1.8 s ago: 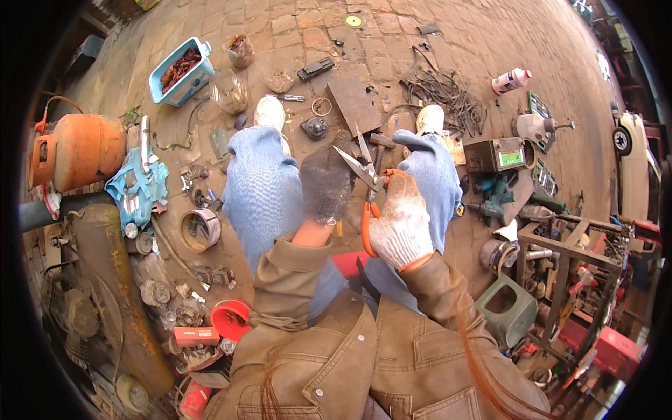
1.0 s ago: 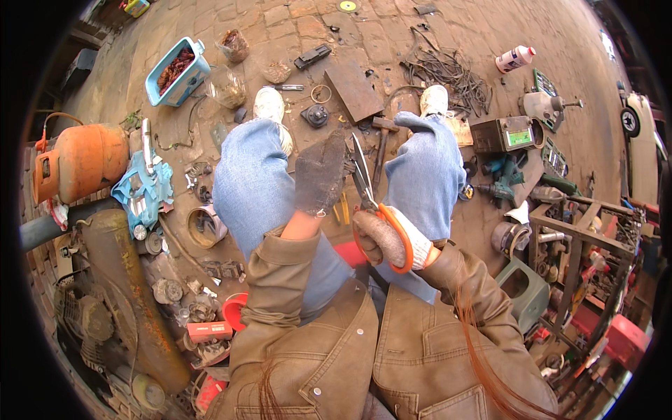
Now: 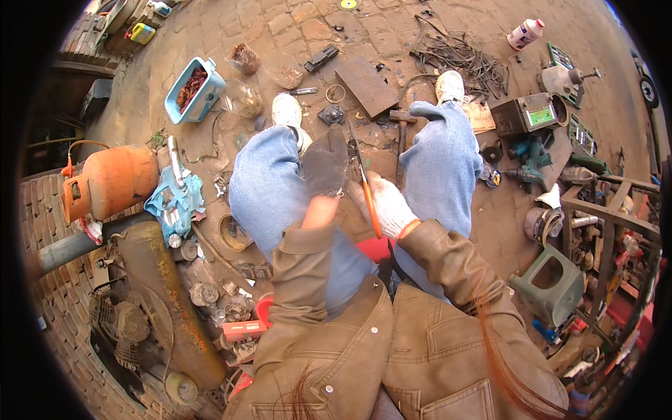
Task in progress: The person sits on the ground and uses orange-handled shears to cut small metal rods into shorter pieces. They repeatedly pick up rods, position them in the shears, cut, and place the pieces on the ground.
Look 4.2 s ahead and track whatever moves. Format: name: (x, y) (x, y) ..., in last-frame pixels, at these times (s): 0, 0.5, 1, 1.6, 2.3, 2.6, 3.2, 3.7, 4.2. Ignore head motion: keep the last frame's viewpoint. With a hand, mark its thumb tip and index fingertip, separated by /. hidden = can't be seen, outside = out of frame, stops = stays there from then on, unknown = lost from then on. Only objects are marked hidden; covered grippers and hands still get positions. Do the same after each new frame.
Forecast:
orange-handled shears: (363, 178) (368, 182) (369, 167) (366, 177) (372, 183) (347, 162) (355, 181) (365, 177) (366, 168)
small black plastic electrical part: (351, 155) (354, 159) (350, 136) (367, 143) (353, 155) hidden hidden hidden hidden
left hand: (338, 131)/(335, 140) (345, 136)/(342, 150) (388, 190)/(370, 180) (382, 219)/(378, 195) (364, 158)/(357, 156) (340, 174)/(340, 172) (349, 189)/(352, 192) (364, 189)/(368, 191) (351, 148)/(350, 154)
right hand: (354, 195)/(358, 184) (358, 196)/(359, 196) (355, 186)/(362, 185) (349, 186)/(357, 195) (368, 194)/(378, 191) (358, 187)/(365, 179) (365, 168)/(365, 179) (363, 197)/(369, 192) (363, 180)/(360, 175)

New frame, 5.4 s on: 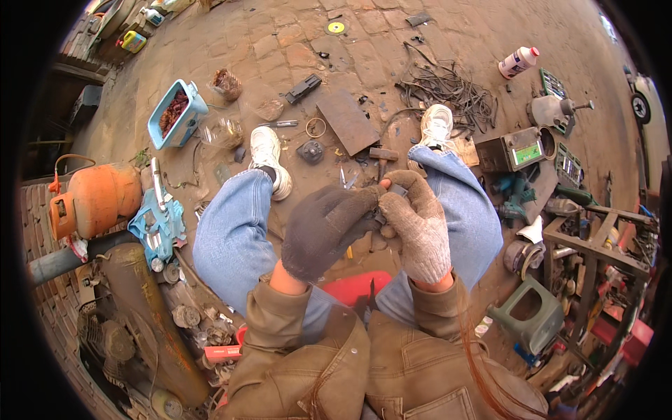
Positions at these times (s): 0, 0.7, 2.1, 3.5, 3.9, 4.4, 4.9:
small black plastic electrical part: (378, 205) (370, 244) (355, 218) (361, 212) (357, 230) (355, 222) (357, 213)
left hand: (369, 225)/(377, 193) (365, 242)/(371, 219) (334, 199)/(364, 192) (340, 209)/(339, 197) (336, 203)/(345, 199) (337, 208)/(338, 200) (341, 194)/(341, 189)
right hand: (385, 195)/(386, 184) (380, 235)/(389, 216) (354, 231)/(372, 209) (362, 214)/(361, 203) (354, 234)/(354, 219) (370, 202)/(356, 235) (370, 194)/(349, 219)

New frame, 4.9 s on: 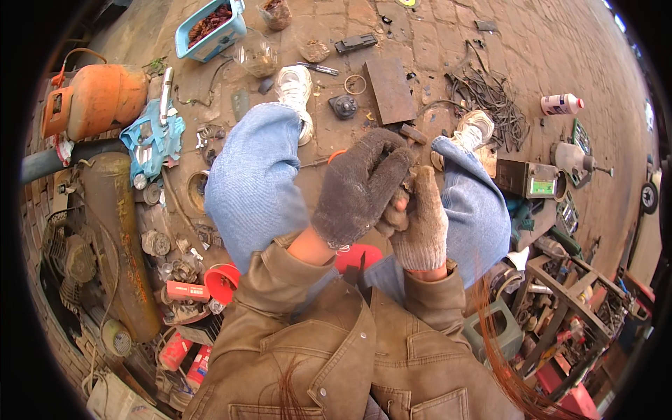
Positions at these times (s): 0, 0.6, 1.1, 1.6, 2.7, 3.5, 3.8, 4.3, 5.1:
orange-handled shears: (337, 154) (337, 154) (337, 154) (337, 154) (337, 154) (337, 154) (365, 121) (348, 114) (304, 82)
small black plastic electrical part: (407, 183) (404, 184) (412, 207) (395, 205) (400, 190) (303, 134) (317, 149) (312, 146) (292, 111)
left hand: (401, 157)/(399, 152) (397, 156)/(399, 153) (405, 170)/(406, 173) (386, 165)/(389, 179) (392, 179)/(392, 168) (286, 116)/(305, 114) (302, 125)/(314, 123) (296, 134)/(319, 139) (281, 118)/(296, 119)
right hand: (425, 168)/(397, 185) (402, 199)/(388, 168) (402, 217)/(410, 199) (391, 212)/(393, 202) (405, 187)/(389, 187) (369, 175)/(377, 177) (342, 172)/(367, 176) (342, 172)/(371, 179) (345, 165)/(352, 143)

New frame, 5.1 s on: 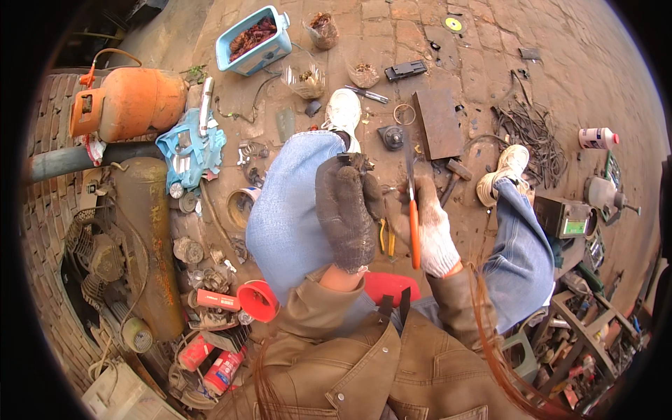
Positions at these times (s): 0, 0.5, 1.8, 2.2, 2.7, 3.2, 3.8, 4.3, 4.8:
orange-handled shears: (412, 191) (431, 212) (421, 232) (415, 240) (422, 233) (387, 238) (414, 215) (424, 219) (409, 223)
small black plastic electrical part: (357, 162) (388, 172) (357, 184) (359, 211) (354, 182) (345, 185) (350, 190) (362, 181) (355, 182)
left hand: (347, 171)/(360, 169) (372, 177)/(377, 166) (370, 197)/(362, 185) (369, 212)/(361, 210) (339, 163)/(352, 189) (325, 162)/(339, 177) (331, 159)/(352, 185) (375, 182)/(360, 180) (360, 176)/(355, 170)
right hand: (398, 209)/(406, 187) (404, 232)/(414, 204) (395, 254)/(407, 231) (404, 269)/(416, 228) (384, 245)/(399, 231) (366, 262)/(369, 271) (397, 243)/(390, 248) (397, 239)/(416, 204) (385, 246)/(404, 213)

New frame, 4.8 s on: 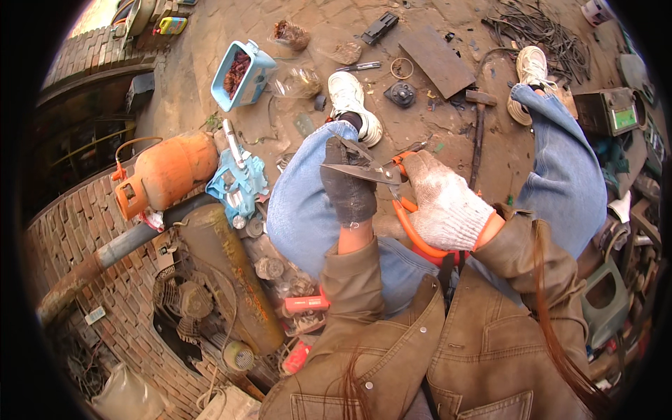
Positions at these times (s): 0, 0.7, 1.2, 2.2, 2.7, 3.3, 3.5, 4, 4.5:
orange-handled shears: (388, 176) (392, 198) (393, 201) (376, 192) (400, 171) (400, 191) (390, 187) (411, 155) (405, 111)
small black plastic electrical part: (355, 155) (357, 161) (358, 165) (333, 161) (365, 186) (380, 204) (365, 203) (382, 177) (382, 168)
left hand: (354, 148)/(353, 144) (351, 163)/(339, 146) (346, 157)/(349, 158) (314, 149)/(334, 170) (357, 159)/(381, 177) (374, 187)/(384, 202) (364, 181)/(375, 193) (370, 146)/(386, 174) (338, 144)/(378, 151)
right hand: (398, 206)/(406, 167) (390, 221)/(401, 226) (387, 224)/(395, 241) (378, 218)/(391, 212) (425, 169)/(421, 135) (421, 170)/(409, 151) (414, 167)/(402, 146) (395, 171)/(390, 131) (397, 162)/(391, 148)

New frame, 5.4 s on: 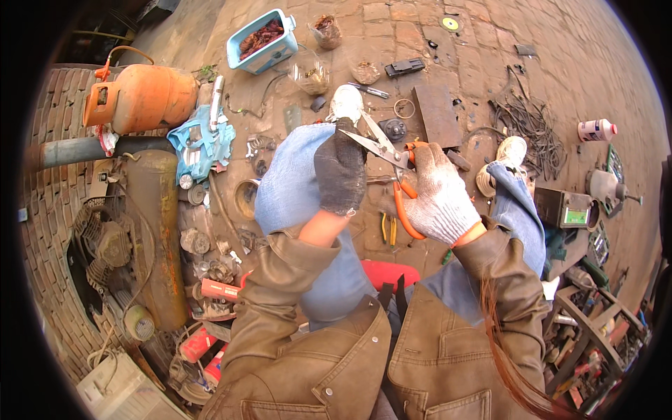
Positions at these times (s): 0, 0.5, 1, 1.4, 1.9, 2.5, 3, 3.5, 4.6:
orange-handled shears: (398, 160) (400, 166) (395, 190) (390, 204) (388, 211) (389, 186) (383, 175) (376, 181) (388, 168)
small black plastic electrical part: (358, 145) (359, 146) (377, 156) (370, 163) (366, 174) (368, 161) (363, 154) (356, 151) (360, 149)
left hand: (344, 130)/(355, 145) (359, 136)/(361, 142) (368, 142)/(363, 151) (364, 156)/(361, 151) (367, 168)/(361, 169) (359, 149)/(359, 157) (349, 144)/(351, 148) (349, 142)/(349, 144) (359, 139)/(355, 154)
right hand: (401, 184)/(414, 151) (404, 189)/(416, 157) (395, 207)/(404, 197) (383, 227)/(389, 240) (386, 237)/(395, 247) (388, 210)/(392, 192) (382, 196)/(397, 167) (377, 196)/(386, 184) (383, 184)/(398, 165)

